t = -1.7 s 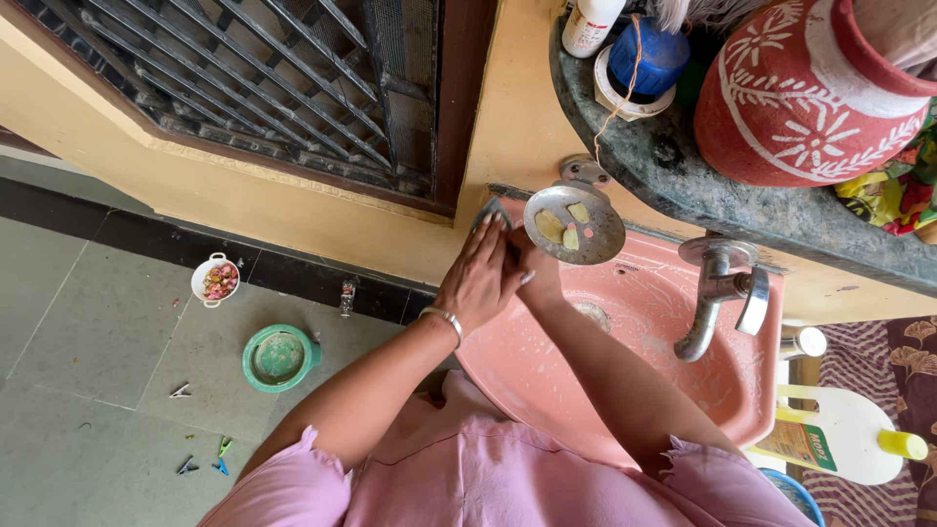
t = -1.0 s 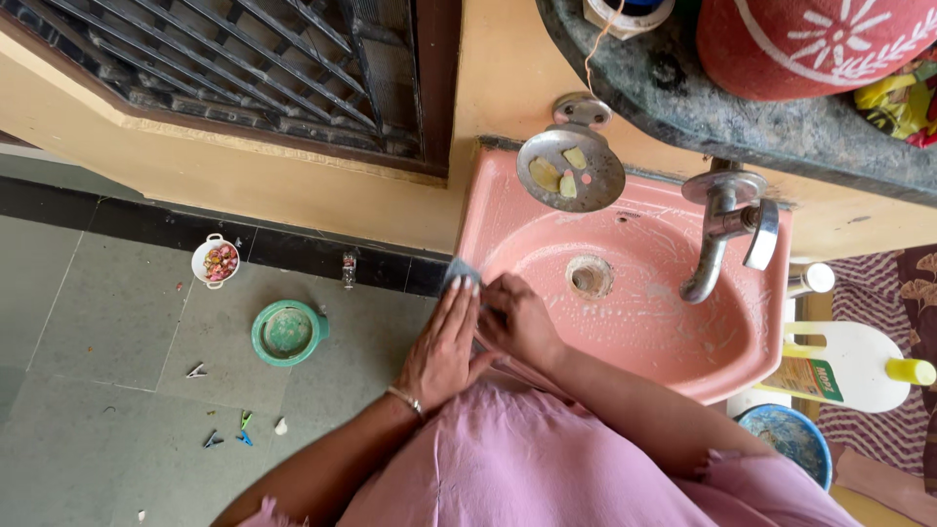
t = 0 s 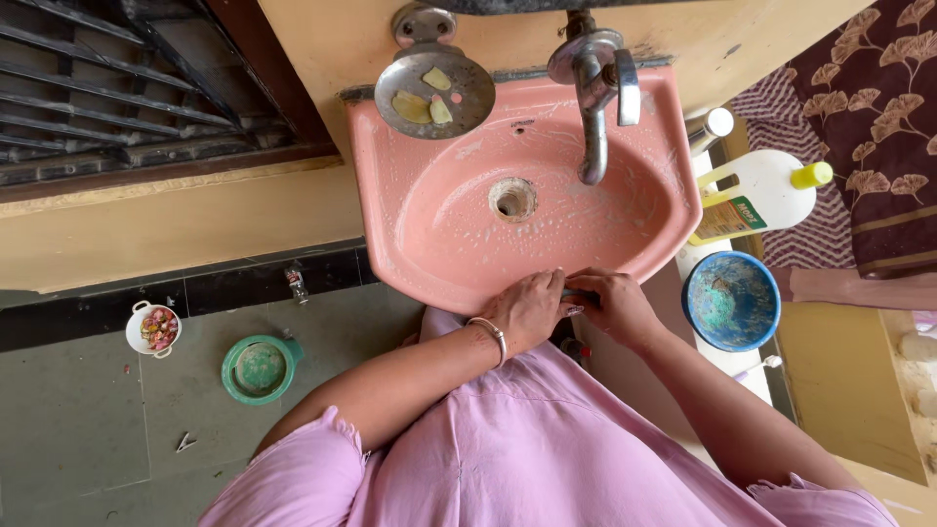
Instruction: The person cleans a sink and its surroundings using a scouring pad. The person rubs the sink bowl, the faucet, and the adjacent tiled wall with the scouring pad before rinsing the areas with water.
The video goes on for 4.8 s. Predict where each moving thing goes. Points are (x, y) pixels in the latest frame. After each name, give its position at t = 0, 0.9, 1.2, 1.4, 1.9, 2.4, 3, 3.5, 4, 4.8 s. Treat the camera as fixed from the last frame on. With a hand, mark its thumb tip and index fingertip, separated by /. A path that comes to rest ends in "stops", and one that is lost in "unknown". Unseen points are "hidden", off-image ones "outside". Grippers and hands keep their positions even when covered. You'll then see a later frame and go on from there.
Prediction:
grey-blue scouring pad: (574, 299) (442, 193) (478, 153) (517, 142) (432, 191) (437, 163) (484, 153) (436, 240) (516, 144) (418, 239)
left hand: (567, 306)/(559, 274) (440, 207)/(426, 164) (456, 168)/(453, 137) (497, 150)/(501, 119) (428, 199)/(435, 173) (441, 199)/(442, 171) (476, 186)/(482, 163) (426, 250)/(420, 247) (506, 180)/(505, 173) (409, 250)/(414, 251)
right hand: (570, 301)/(564, 282) (435, 194)/(436, 174) (476, 156)/(474, 136) (511, 144)/(515, 129) (438, 203)/(438, 191) (444, 191)/(446, 180) (478, 180)/(479, 163) (427, 252)/(415, 231) (513, 165)/(515, 157) (421, 248)/(417, 236)

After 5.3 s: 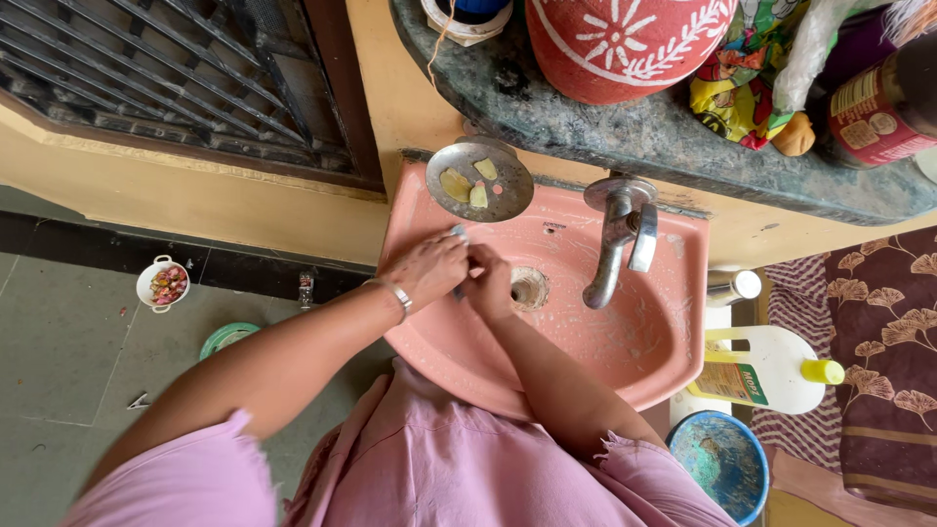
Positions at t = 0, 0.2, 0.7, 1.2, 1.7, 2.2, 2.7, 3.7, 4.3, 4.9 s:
grey-blue scouring pad: (461, 256) (421, 272) (459, 304) (464, 266) (587, 256) (483, 239) (475, 292) (534, 266) (528, 254) (529, 274)
left hand: (454, 268)/(456, 264) (422, 297)/(427, 288) (441, 286)/(439, 290) (475, 300)/(473, 278) (566, 279)/(601, 266) (469, 287)/(491, 249) (458, 291)/(460, 281) (517, 295)/(514, 262) (519, 274)/(520, 243) (510, 286)/(516, 259)
right hand: (468, 266)/(466, 250) (442, 288)/(438, 274) (463, 287)/(462, 280) (473, 278)/(477, 265) (567, 258)/(573, 248) (492, 257)/(498, 241) (470, 306)/(475, 290) (548, 254)/(554, 255) (554, 240)/(551, 251) (551, 253)/(556, 263)

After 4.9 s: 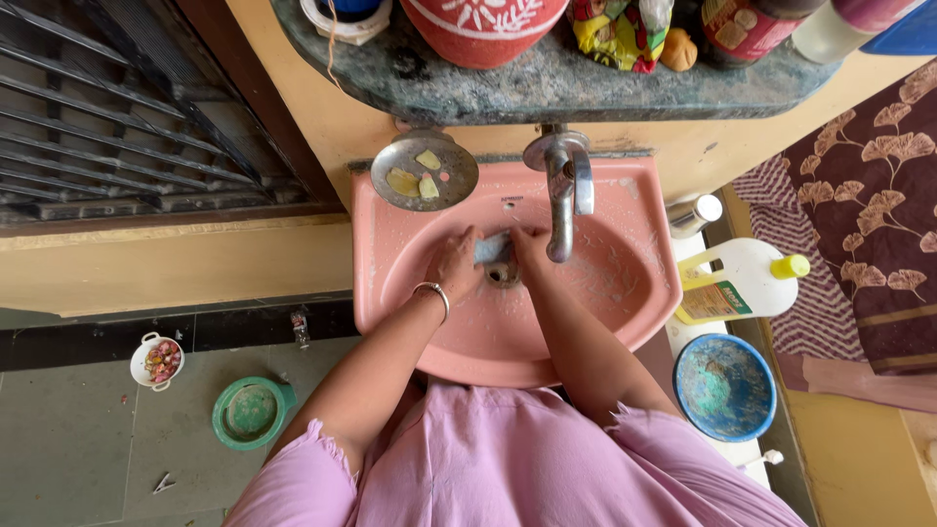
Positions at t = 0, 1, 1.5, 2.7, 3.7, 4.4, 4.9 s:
grey-blue scouring pad: (493, 249) (521, 200) hidden hidden (560, 332) (579, 326) (479, 350)
left hand: (477, 264)/(476, 237) (533, 220)/(536, 210) (467, 217)/(465, 203) (521, 238)/(521, 229) (545, 324)/(548, 327) (568, 318)/(567, 319) (481, 340)/(464, 338)
right hand: (510, 225)/(518, 233) (556, 225)/(558, 212) (486, 218)/(481, 200) (542, 238)/(538, 228) (577, 325)/(562, 320) (607, 320)/(590, 311) (505, 351)/(490, 334)

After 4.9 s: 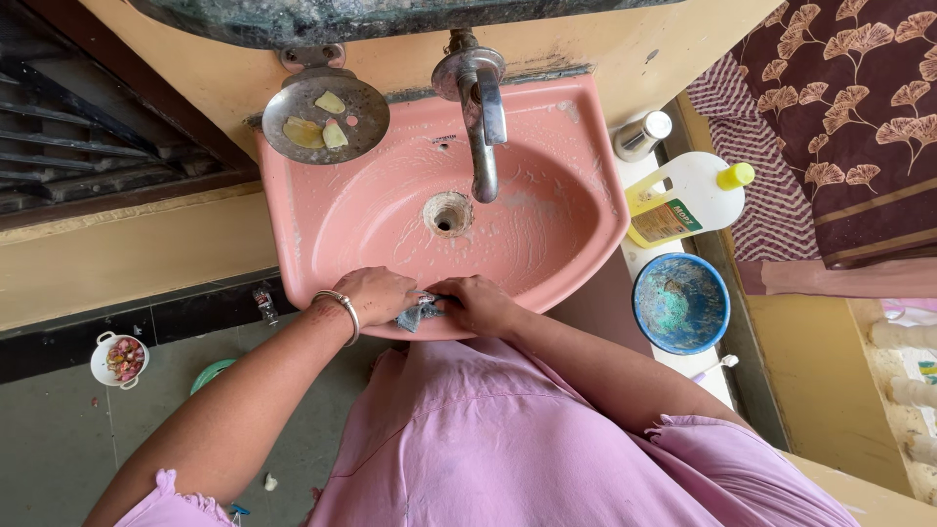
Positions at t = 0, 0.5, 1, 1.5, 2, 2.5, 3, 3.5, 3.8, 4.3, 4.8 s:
grey-blue scouring pad: (422, 309) (591, 275) (541, 301) (570, 252) (541, 228) (475, 231) (458, 252) (448, 258) (455, 250) (539, 230) (692, 266)
chrome faucet handle: (492, 108) (492, 108) (492, 108) (492, 108) (532, 100) (546, 94) (551, 90) (551, 87) (532, 93) (502, 101) (473, 109)
left hand: (422, 299)/(407, 299) (589, 271)/(573, 258) (537, 304)/(523, 289) (459, 198)/(473, 181) (556, 108)/(549, 94) (526, 97)/(521, 103) (525, 104)/(521, 113) (523, 103)/(520, 116) (544, 108)/(530, 113) (538, 148)/(514, 154) (516, 193)/(514, 179)
right hand: (447, 306)/(430, 291) (604, 259)/(588, 240) (556, 298)/(546, 278) (576, 281)/(570, 256) (575, 217)/(520, 208) (470, 200)/(460, 204) (453, 210)/(445, 217) (433, 220)/(426, 223) (448, 213)/(446, 212) (521, 240)/(532, 232) (663, 261)/(691, 261)

